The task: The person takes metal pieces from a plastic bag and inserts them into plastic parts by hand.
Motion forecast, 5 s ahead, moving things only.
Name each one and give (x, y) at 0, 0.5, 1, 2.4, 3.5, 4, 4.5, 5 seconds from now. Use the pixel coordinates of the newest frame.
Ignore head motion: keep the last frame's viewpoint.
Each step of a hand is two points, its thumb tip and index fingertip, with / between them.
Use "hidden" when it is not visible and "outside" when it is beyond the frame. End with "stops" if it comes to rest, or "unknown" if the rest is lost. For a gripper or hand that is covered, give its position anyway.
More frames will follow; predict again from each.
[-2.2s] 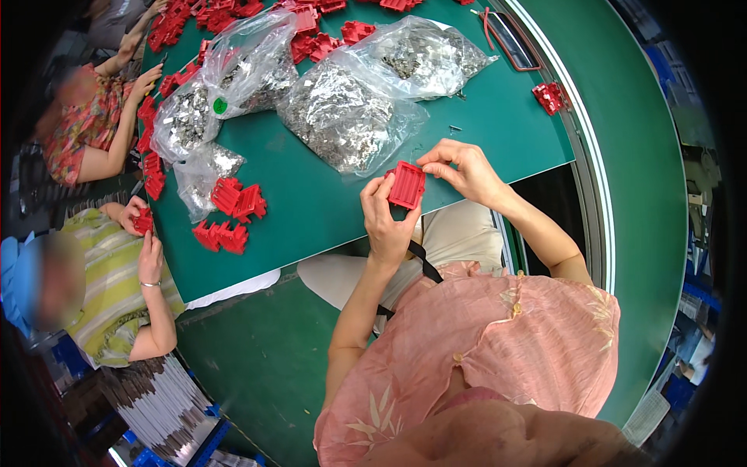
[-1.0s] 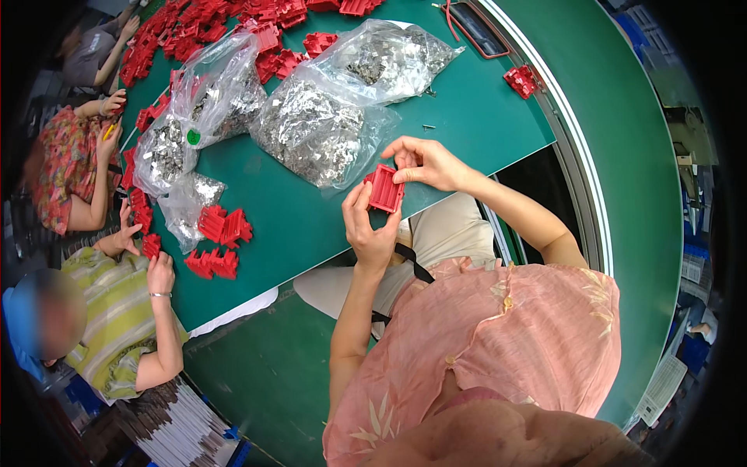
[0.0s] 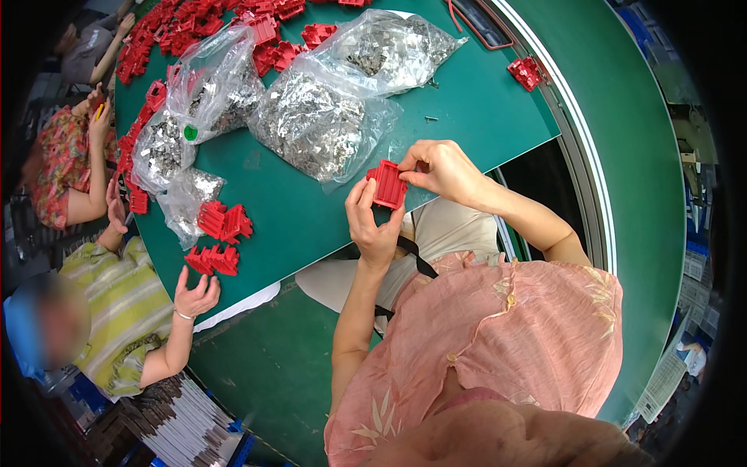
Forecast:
red plastic housing: (388, 184) (389, 186) (392, 183) (371, 182) (363, 185) (383, 190) (393, 181) (394, 181)
left hand: (399, 196)/(374, 178) (398, 198)/(375, 180) (400, 195)/(377, 179) (374, 195)/(350, 172) (367, 195)/(347, 176) (386, 202)/(363, 181) (402, 195)/(375, 174) (405, 198)/(379, 176)
right hand: (405, 178)/(408, 169) (404, 180)/(409, 171) (408, 178)/(416, 169) (404, 71)/(419, 66) (426, 79)/(420, 69) (455, 109)/(451, 101) (419, 160)/(409, 150) (408, 166)/(396, 145)

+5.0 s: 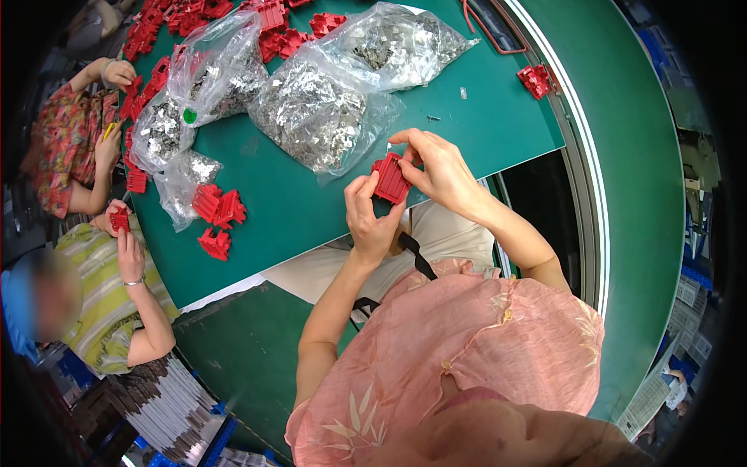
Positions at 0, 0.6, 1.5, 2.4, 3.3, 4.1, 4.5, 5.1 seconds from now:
red plastic housing: (391, 179) (355, 201) (254, 203) stops
red plastic housing: hidden hidden outside (386, 102) (381, 183) stops
small metal piece: (463, 92) (463, 92) (463, 92) (463, 92) (463, 92) (476, 102) (450, 96) (386, 162)
left hand: (401, 195)/(376, 172) (366, 212)/(339, 194) (269, 212)/(234, 209) (388, 170)/(346, 132) (396, 194)/(367, 166) (397, 194)/(368, 166) (395, 193)/(365, 166) (402, 193)/(371, 170)
right hand: (407, 164)/(397, 142) (362, 185)/(356, 176) outside (392, 95)/(390, 77) (443, 121)/(446, 117) (483, 106)/(481, 99) (458, 105)/(452, 96) (396, 166)/(391, 153)

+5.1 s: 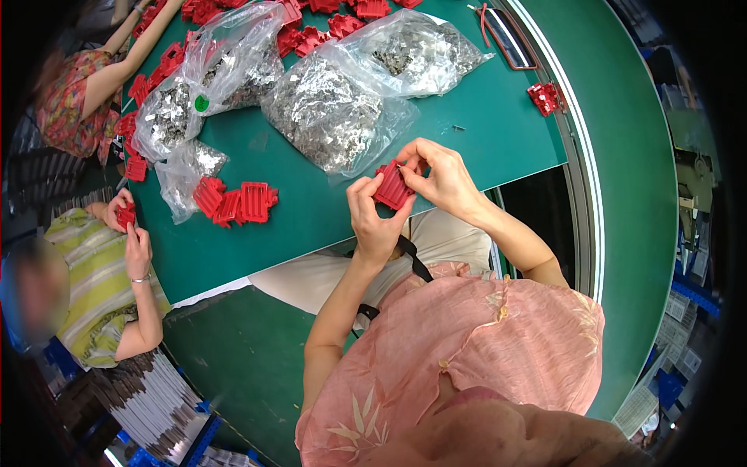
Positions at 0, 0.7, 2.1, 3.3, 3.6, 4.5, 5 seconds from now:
red plastic housing: (393, 186) (384, 196) (388, 188) (389, 185) (393, 183) (292, 196) (270, 191)
red plastic housing: hidden hidden hidden hidden hidden outside (423, 5)
left hand: (409, 198)/(381, 174) (397, 208)/(368, 188) (401, 198)/(372, 180) (406, 195)/(377, 176) (410, 195)/(382, 176) (306, 201)/(272, 198) (323, 198)/(288, 187)
right hand: (407, 171)/(404, 158) (366, 151)/(368, 142) (426, 146)/(421, 137) (414, 173)/(411, 165) (411, 177)/(407, 160) outside (449, 7)/(430, 4)

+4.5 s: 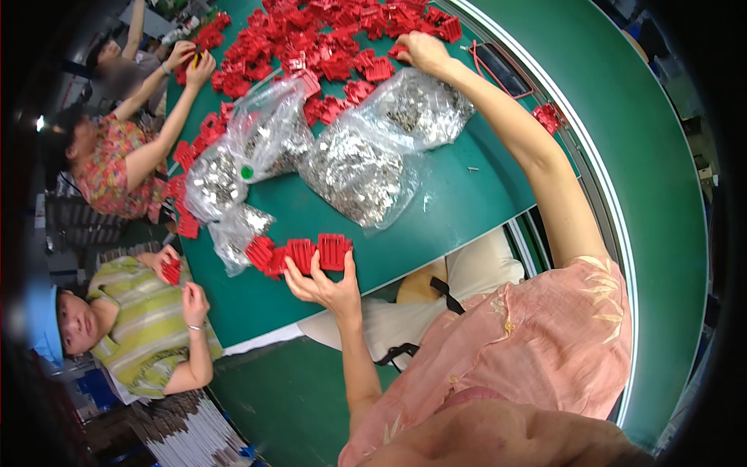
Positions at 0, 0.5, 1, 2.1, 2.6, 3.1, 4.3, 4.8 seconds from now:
red plastic housing: (334, 251) (315, 249) stops
red plastic housing: (399, 51) (414, 65) (425, 229) (412, 236) (412, 235) (410, 236) (413, 227) (425, 227)
clear plastic bag of metal pieces: (418, 110) (418, 110) (418, 110) (410, 88) stops
left hand: (347, 254)/(316, 253) (361, 251)/(330, 243) (443, 245)/(391, 207) (428, 245)/(395, 223) (429, 244)/(392, 222) (428, 245)/(392, 221) (426, 237)/(397, 212) (439, 235)/(411, 217)
right hand: (395, 55)/(398, 46) (438, 59)/(422, 60) (439, 202)/(429, 208) (397, 87)/(391, 80) (449, 118)/(454, 111) (456, 137)/(463, 134) (465, 171)/(464, 169) (440, 213)/(445, 211)

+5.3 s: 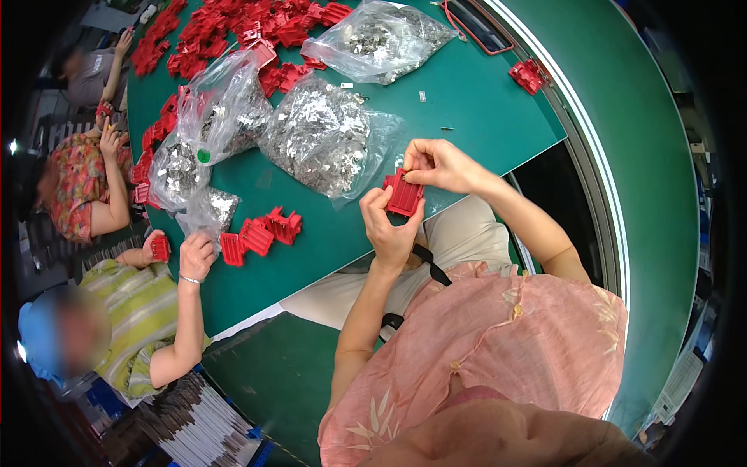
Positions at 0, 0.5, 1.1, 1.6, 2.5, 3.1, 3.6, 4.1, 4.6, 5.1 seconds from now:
red plastic housing: (404, 194) (393, 201) (393, 200) (394, 200) (395, 200) (393, 203) (303, 248) (276, 253) stops
red plastic housing: (315, 61) (315, 61) (315, 61) (315, 61) (315, 61) (315, 61) (315, 61) (315, 56) (299, 32) (374, 158)
left hand: (417, 200)/(388, 186) (408, 210)/(376, 196) (412, 208)/(377, 197) unknown
right hand: (410, 176)/(412, 172) (364, 164)/(361, 157) (362, 156)/(362, 150) (418, 147)/(415, 138) (417, 188)/(413, 178) (410, 196)/(404, 183) (326, 42)/(326, 35) (318, 50)/(318, 48) (317, 25)/(307, 18) (395, 141)/(370, 140)

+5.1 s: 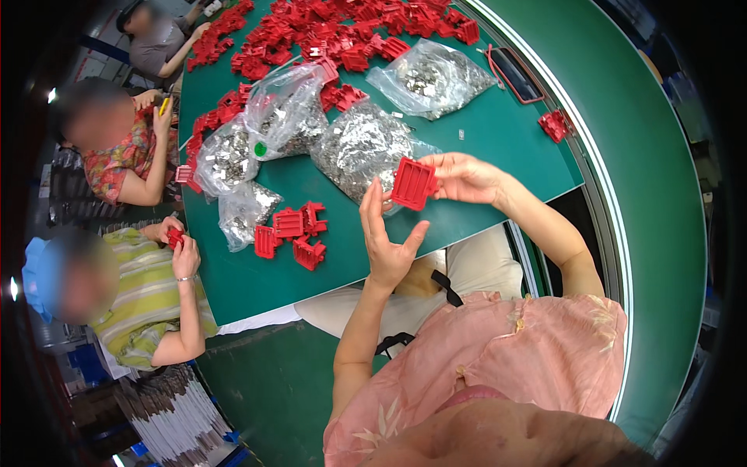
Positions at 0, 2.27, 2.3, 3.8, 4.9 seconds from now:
red plastic housing: (413, 183) (424, 223) (423, 222) (424, 224) (341, 245)
small metal piece: (461, 134) (423, 203) (422, 203) hidden hidden
left hand: (422, 219)/(381, 185) (433, 234)/(409, 214) (432, 235)/(409, 214) (434, 236)/(411, 217) (354, 253)/(324, 242)
right hand: (434, 169)/(413, 166) (425, 209)/(419, 198) (423, 209)/(417, 200) (437, 219)/(431, 200) (320, 234)/(297, 213)

